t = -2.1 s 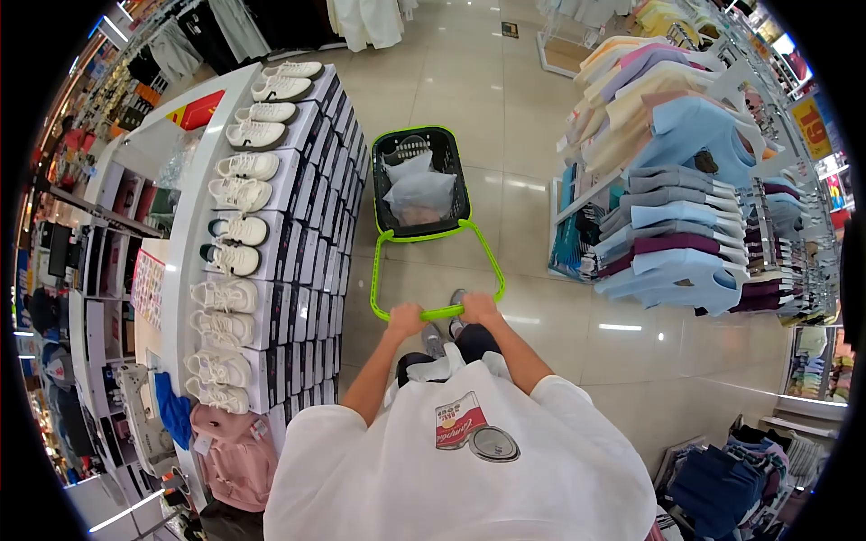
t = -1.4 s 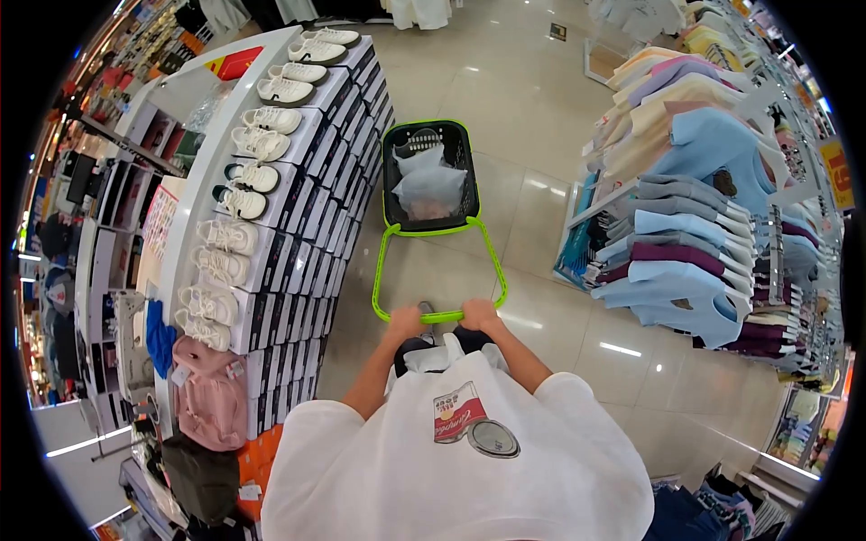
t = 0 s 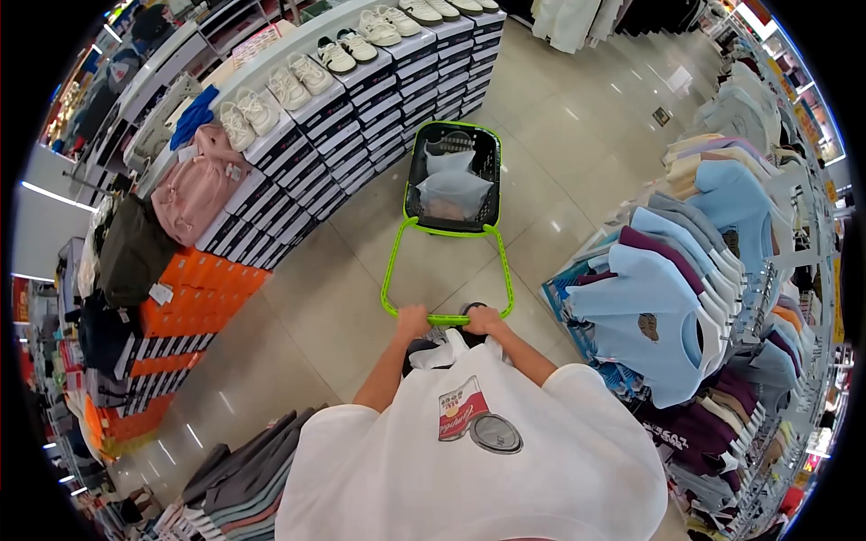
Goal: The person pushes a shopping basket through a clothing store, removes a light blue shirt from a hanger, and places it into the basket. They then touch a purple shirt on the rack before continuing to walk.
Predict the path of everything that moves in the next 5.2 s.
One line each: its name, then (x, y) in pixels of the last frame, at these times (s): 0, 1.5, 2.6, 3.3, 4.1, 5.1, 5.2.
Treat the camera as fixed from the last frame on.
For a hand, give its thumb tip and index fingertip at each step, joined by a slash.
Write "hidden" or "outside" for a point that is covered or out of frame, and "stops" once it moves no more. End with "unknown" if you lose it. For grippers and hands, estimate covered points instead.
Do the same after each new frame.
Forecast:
black shopping basket with green handle: (455, 180) (444, 266) (467, 336) (470, 352) (467, 365) (457, 358) (457, 358)
left hand: (425, 322)/(422, 319) (517, 439)/(510, 435) (564, 484)/(558, 482) (547, 506)/(542, 504) (515, 522)/(528, 509) (505, 515)/(502, 516) (505, 515)/(500, 517)
right hand: (464, 329)/(472, 320) (546, 424)/(547, 414) (585, 468)/(583, 458) (576, 486)/(578, 478) (559, 511)/(555, 506) (583, 482)/(581, 478) (582, 481)/(581, 477)

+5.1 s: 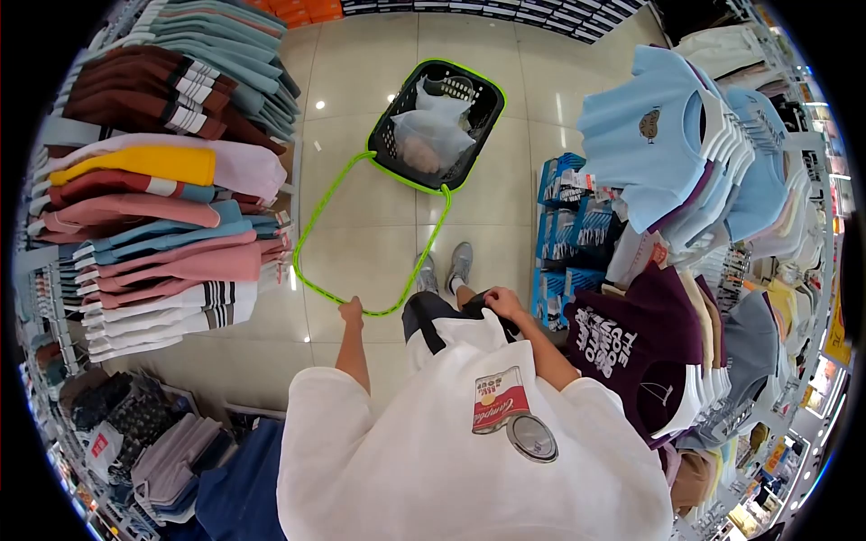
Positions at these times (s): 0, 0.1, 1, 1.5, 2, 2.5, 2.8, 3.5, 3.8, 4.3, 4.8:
light blue shirt with gold patch: (641, 133) (641, 133) (641, 133) (637, 132) (627, 116) (632, 114) (623, 117) (635, 139) (631, 129) (619, 110) (625, 111)
purple shirt with gold patch: (690, 193) (690, 193) (690, 193) (690, 193) (690, 193) (690, 193) (690, 193) (713, 177) (712, 171) (707, 167) (714, 167)
left hand: (358, 297)/(351, 302) (358, 297)/(348, 302) (462, 230)/(460, 232) (567, 214)/(562, 213) (647, 183)/(643, 174) (683, 184)/(673, 179) (676, 174)/(666, 168) (700, 215)/(691, 206) (687, 202)/(681, 193) (683, 178)/(681, 171) (691, 193)/(687, 185)
right hand: (488, 296)/(487, 294) (488, 294)/(488, 292) (548, 245)/(544, 242) (683, 230)/(693, 227) (667, 205)/(663, 203) (655, 186)/(647, 183) (668, 208)/(665, 203) (704, 202)/(716, 215) (702, 199)/(709, 210) (714, 210)/(718, 218) (715, 211)/(716, 220)

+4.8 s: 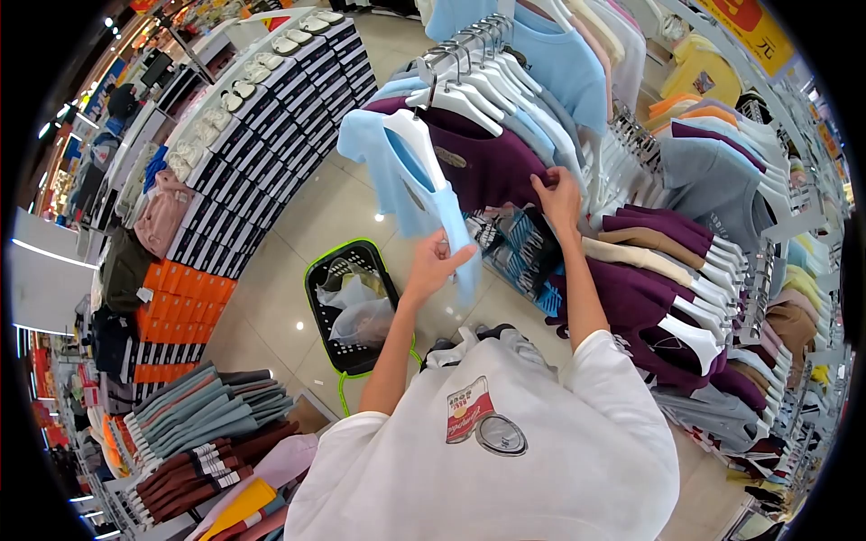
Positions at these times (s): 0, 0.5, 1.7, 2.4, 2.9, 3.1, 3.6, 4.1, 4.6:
light blue shirt with gold patch: (409, 189) (423, 185) (464, 197) (489, 262) (493, 268) (491, 264) (467, 282) (455, 267) (396, 313)
white plastic hanger: (413, 138) (426, 133) (464, 131) (524, 191) (511, 231) (513, 231) (528, 231) (550, 167) (469, 137)
purple shirt with gold patch: (480, 162) (476, 156) (444, 163) stops
left hand: (473, 249)/(468, 239) (498, 237)/(492, 234) (389, 218)/(376, 202) (465, 215)/(455, 197) (449, 245)/(450, 223) (424, 246)/(430, 224) (387, 260)/(399, 252) (401, 260)/(407, 261) (375, 295)/(384, 294)
right hand: (535, 179)/(548, 177) (484, 180)/(485, 174) (533, 184)/(540, 163) (564, 226)/(567, 204) (526, 248)/(531, 232) (530, 246)/(537, 231) (541, 243)/(548, 231) (547, 206)/(541, 196) (483, 154)/(484, 149)

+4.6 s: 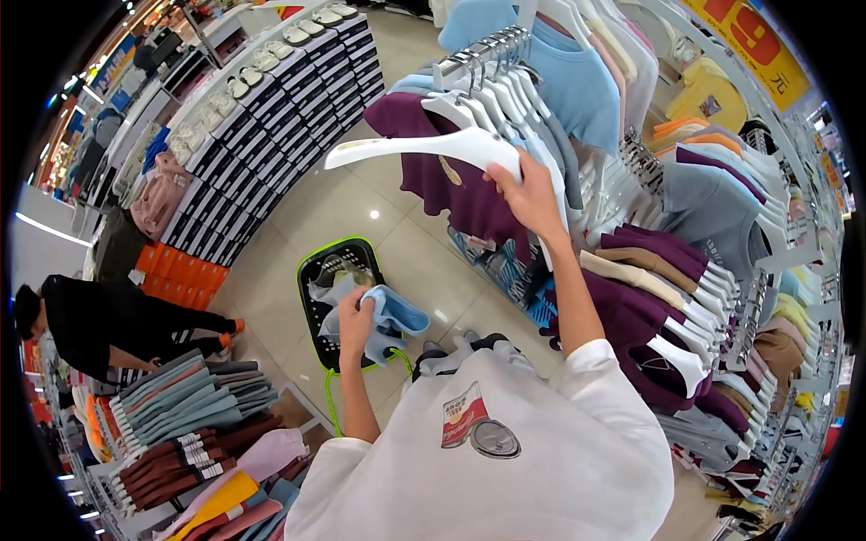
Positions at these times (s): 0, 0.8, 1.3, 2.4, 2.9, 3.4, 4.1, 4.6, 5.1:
light blue shirt with gold patch: (390, 316) (398, 325) (393, 334) (325, 310) (309, 314) (313, 315) (352, 324) (356, 310) (367, 304)
white plastic hanger: (476, 147) (445, 124) (448, 109) stops
left hand: (372, 299)/(381, 299) (369, 325)/(372, 320) (364, 346)/(365, 339) (320, 333)/(285, 320) (270, 341)/(262, 324) (264, 339)/(285, 320) (319, 317)/(319, 320) (306, 310)/(315, 306) (325, 328)/(334, 332)
right hand: (492, 169)/(493, 164) (465, 143)/(473, 130) (423, 328)/(405, 285) (305, 308)/(304, 305) (285, 307)/(266, 282) (278, 306)/(286, 307) (307, 298)/(314, 297) (336, 307)/(335, 304) (342, 298)/(348, 303)

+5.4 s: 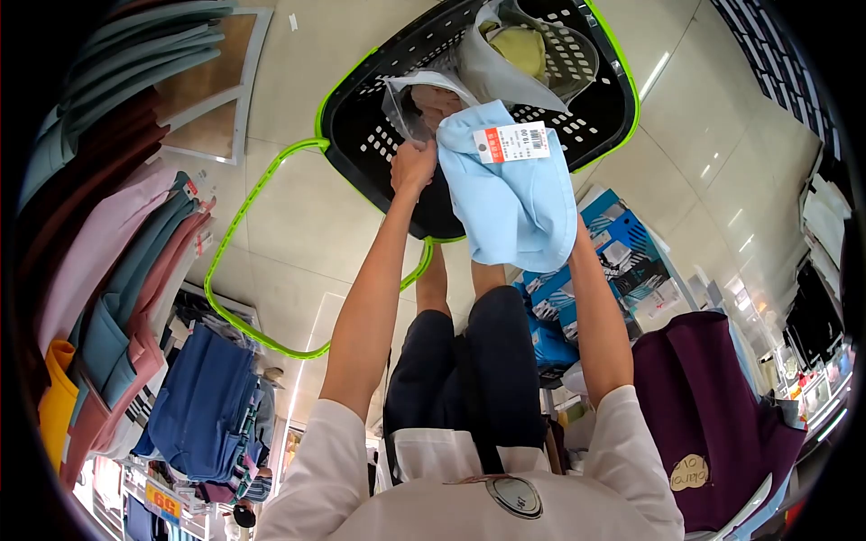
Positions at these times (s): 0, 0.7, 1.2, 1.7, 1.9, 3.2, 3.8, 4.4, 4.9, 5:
black shopping basket with green handle: (476, 108) (476, 108) (476, 108) (476, 108) (476, 108) (471, 136) (486, 246) (543, 434) (570, 440) (571, 446)
light blue shirt with gold patch: (507, 189) (485, 166) (457, 145) (444, 115) (458, 110) stops
white mesh bag with pinkish garment: (425, 108) (419, 108) (456, 121) (466, 121) (465, 120) (472, 108) stops
left hand: (435, 140)/(428, 151) (420, 153)/(420, 152) (425, 162)/(427, 161) (434, 157)/(434, 156) (434, 171)/(433, 173) (358, 346)/(349, 331) (359, 415)/(347, 396) (388, 481)/(376, 470) (383, 484)/(382, 476) (380, 479)/(377, 470)
right hand: (535, 190)/(520, 180) (488, 147)/(495, 121) (460, 118)/(461, 102) (460, 144)/(457, 138) (471, 175)/(466, 168) (451, 402)/(451, 393) (414, 445)/(412, 433) (405, 469)/(395, 468) (413, 467)/(418, 458) (414, 473)/(421, 462)

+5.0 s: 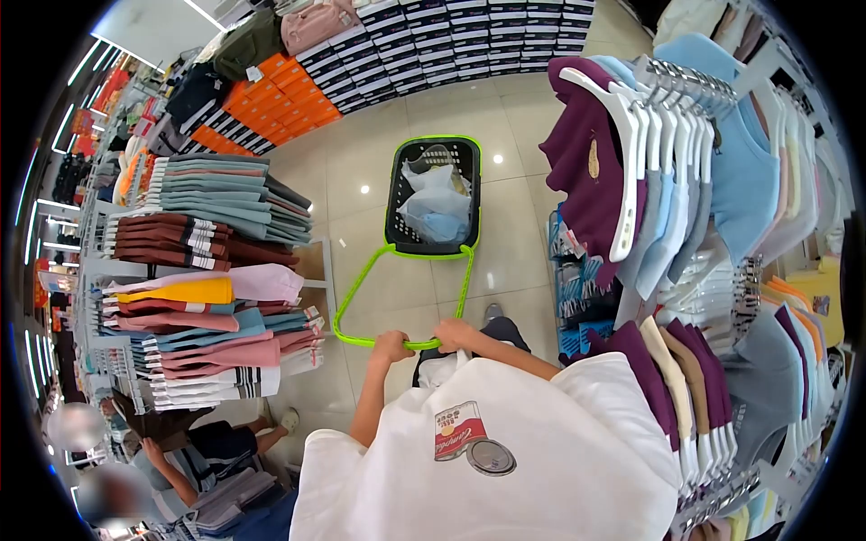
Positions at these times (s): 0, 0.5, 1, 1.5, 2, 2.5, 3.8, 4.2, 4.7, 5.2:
black shopping basket with green handle: (433, 197) (423, 231) (418, 280) (429, 349) (417, 398) (405, 429) (419, 456) stops
purple shirt with white lettering: (631, 372) (631, 372) (631, 372) (631, 372) (631, 372) (631, 372) (610, 351) (608, 344) (588, 351) (591, 346)
left hand: (411, 353)/(407, 344) (432, 374)/(426, 365) (431, 419)/(424, 413) (442, 467)/(435, 461) (438, 495)/(430, 488) (436, 517)/(429, 511) (448, 526)/(442, 519) stops
right hand: (441, 349)/(445, 340) (444, 373)/(451, 366) (455, 415)/(461, 410) (465, 459)/(468, 456) (461, 489)/(464, 485) (453, 516)/(458, 512) outside outside/(595, 537) outside/(555, 539) outside/(575, 534)

